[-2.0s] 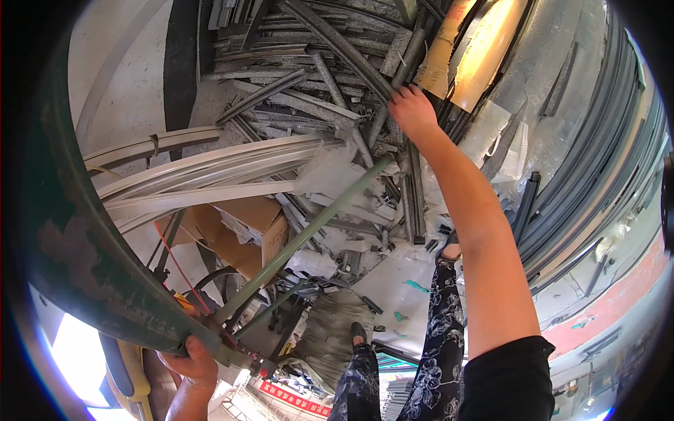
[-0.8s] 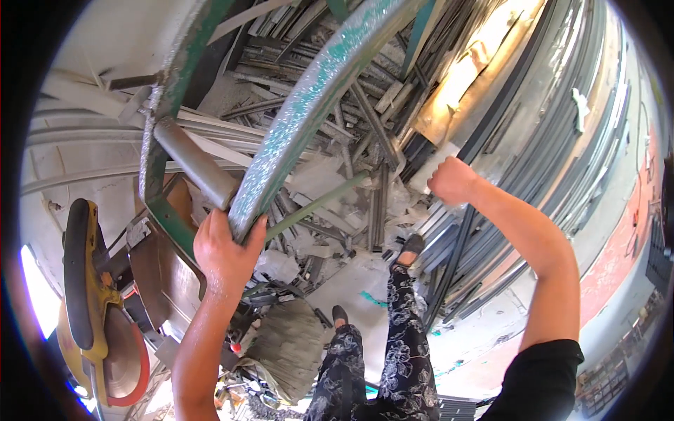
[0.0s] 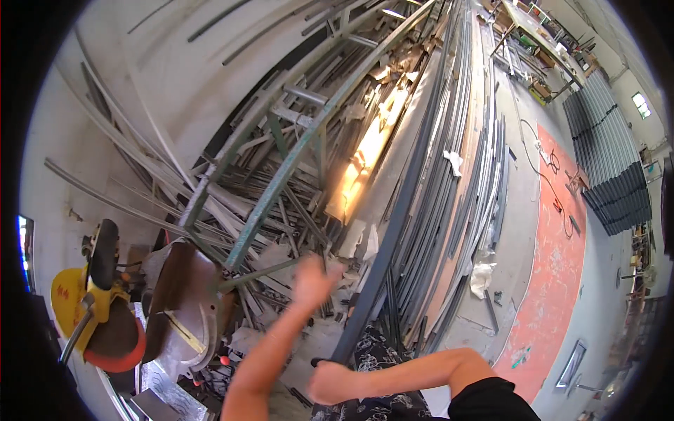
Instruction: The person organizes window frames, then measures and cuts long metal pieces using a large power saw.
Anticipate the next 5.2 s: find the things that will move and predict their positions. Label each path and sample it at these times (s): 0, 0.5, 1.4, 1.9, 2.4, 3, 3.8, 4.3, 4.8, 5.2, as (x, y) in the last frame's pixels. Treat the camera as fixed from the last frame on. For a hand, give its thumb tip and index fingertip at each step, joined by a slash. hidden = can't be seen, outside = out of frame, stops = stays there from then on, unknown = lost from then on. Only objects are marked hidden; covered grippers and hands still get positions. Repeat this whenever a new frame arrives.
long dark gray metal profile: (411, 184) (369, 207) (355, 239) (363, 264) (359, 274) (370, 283) (327, 226) (286, 280) (264, 292) (255, 268)
left hand: (339, 267)/(315, 258) (293, 417)/(284, 420) outside outside outside outside (286, 352)/(272, 351) outside (232, 399)/(224, 395) (217, 413)/(211, 413)
right hand: (322, 395)/(324, 391) (316, 406)/(319, 400) (287, 385)/(291, 391) (331, 315)/(333, 324) (318, 330)/(321, 333) (323, 347)/(326, 352) (272, 319)/(279, 323) (335, 161)/(335, 167) (277, 251)/(282, 252) (257, 262)/(264, 265)

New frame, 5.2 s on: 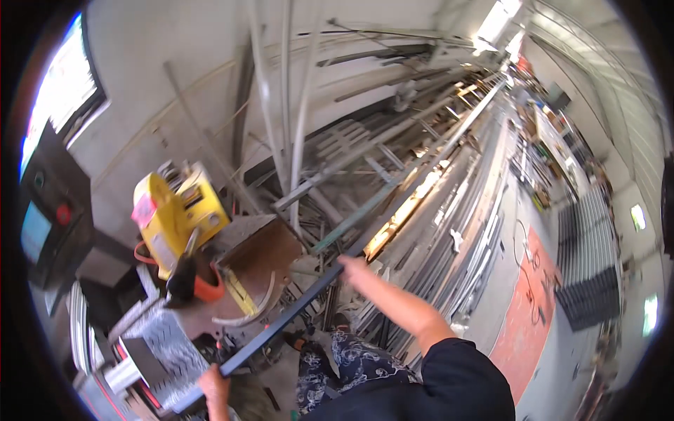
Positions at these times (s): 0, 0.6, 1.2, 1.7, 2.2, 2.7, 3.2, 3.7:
long dark gray metal profile: (353, 258) (405, 195) (386, 183) (370, 188) (365, 182) stops
yellow miter saw head with lever handle: (177, 221) (177, 221) (177, 221) (177, 221) (177, 221) (177, 221) (177, 221) (203, 233)
left hand: (229, 368)/(224, 366) (285, 314)/(266, 301) (292, 311)/(281, 311) (256, 274)/(252, 279) (245, 266)/(243, 274) (245, 272)/(243, 278) (270, 412)/(239, 409) (235, 381)/(235, 354)
right hand: (350, 255)/(351, 259) (365, 224)/(364, 227) (358, 209)/(358, 201) (341, 220)/(339, 211) (330, 216)/(328, 209) (320, 226)/(314, 216) (316, 223)/(312, 216) (314, 220)/(312, 216)

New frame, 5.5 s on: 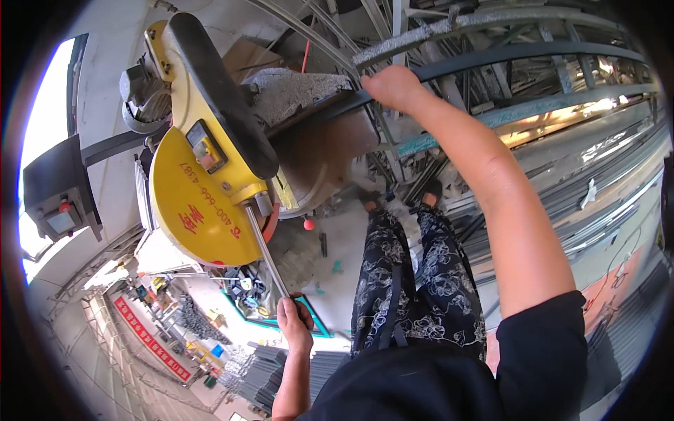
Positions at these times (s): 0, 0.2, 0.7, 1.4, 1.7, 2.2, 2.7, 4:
long dark gray metal profile: (484, 58) (489, 48) (498, 41) (510, 36) (505, 33) (482, 47) (473, 71) (346, 258)
yellow miter saw head with lever handle: (205, 184) (212, 184) (227, 178) (231, 177) (234, 179) (198, 172) (137, 163) (143, 168)
left hand: (284, 298)/(298, 296) (289, 297)/(302, 295) (299, 291)/(310, 291) (304, 283)/(315, 284) (308, 277)/(318, 277) (231, 336)/(228, 325) (81, 328)/(79, 311) (297, 313)/(296, 314)
right hand: (376, 88)/(376, 85) (369, 80)/(382, 88) (382, 90)/(380, 86) (383, 88)/(381, 85) (380, 89)/(379, 86) (390, 85)/(389, 81) (394, 90)/(390, 86) (305, 255)/(288, 246)

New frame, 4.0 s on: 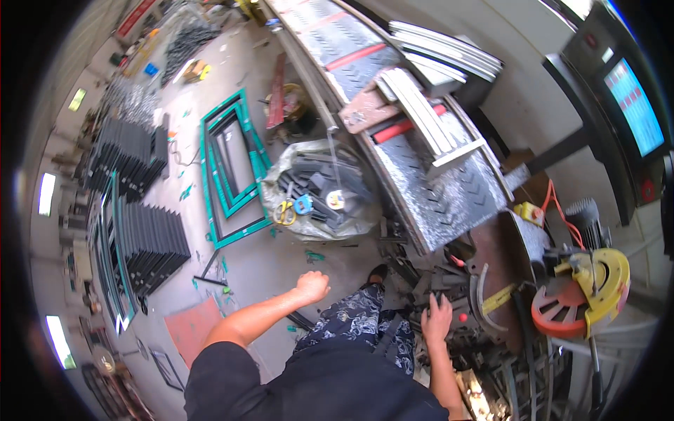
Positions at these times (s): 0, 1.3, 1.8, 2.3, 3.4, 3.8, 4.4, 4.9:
long dark gray metal profile: (495, 384) (525, 364) (524, 351) hidden hidden hidden hidden hidden
left hand: (328, 290)/(322, 285) (333, 317)/(330, 315) (334, 313)/(331, 310) (325, 314)/(324, 312) (326, 311)/(325, 310) (326, 315)/(326, 312) (335, 289)/(334, 288) (332, 267)/(330, 267)
right hand: (427, 312)/(434, 296) (511, 310)/(515, 308) (519, 327)/(522, 322) (515, 321)/(515, 319) (461, 323)/(464, 320) (453, 299)/(455, 297) (478, 286)/(479, 287) (504, 299)/(504, 299)

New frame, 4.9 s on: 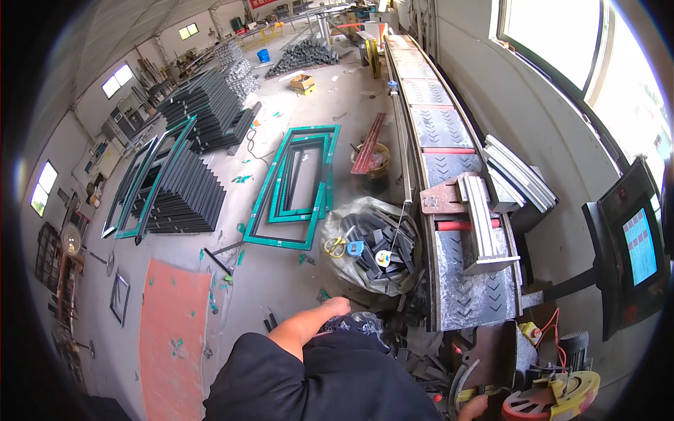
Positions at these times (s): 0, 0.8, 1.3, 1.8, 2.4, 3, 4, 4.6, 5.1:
long dark gray metal profile: hidden (507, 374) (499, 406) outside stops
left hand: (348, 310)/(346, 309) (343, 301)/(340, 302) (350, 285)/(347, 286) (378, 282)/(375, 285) (374, 289)/(372, 291) (383, 295)/(382, 298) (385, 297)/(383, 301) stops
right hand: (476, 400)/(476, 401) (487, 335)/(490, 334) (525, 305)/(530, 301) (616, 290)/(625, 284) (614, 264)/(620, 256) (615, 259)/(626, 242) (615, 252)/(633, 238) (616, 260)/(626, 250) (619, 263)/(628, 254)

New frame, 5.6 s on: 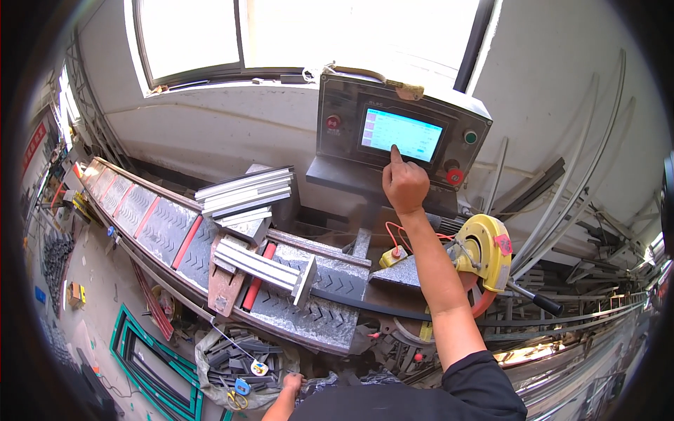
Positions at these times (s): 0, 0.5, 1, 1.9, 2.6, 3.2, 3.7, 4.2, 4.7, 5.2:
blue tape measure: (242, 386) (242, 386) (242, 386) (242, 386) (242, 386) (244, 386) outside outside outside outside
left hand: (301, 376)/(304, 377) (302, 375)/(304, 377) (296, 374)/(300, 377) (304, 370)/(307, 373) (265, 391)/(253, 393) (255, 387)/(242, 383) outside outside outside (207, 419)/outside
right hand: (394, 163)/(395, 147) (392, 163)/(395, 147) (401, 174)/(400, 159) (429, 162)/(428, 152) (438, 154)/(439, 145) (390, 226)/(390, 213) outside/(297, 420) outside outside outside

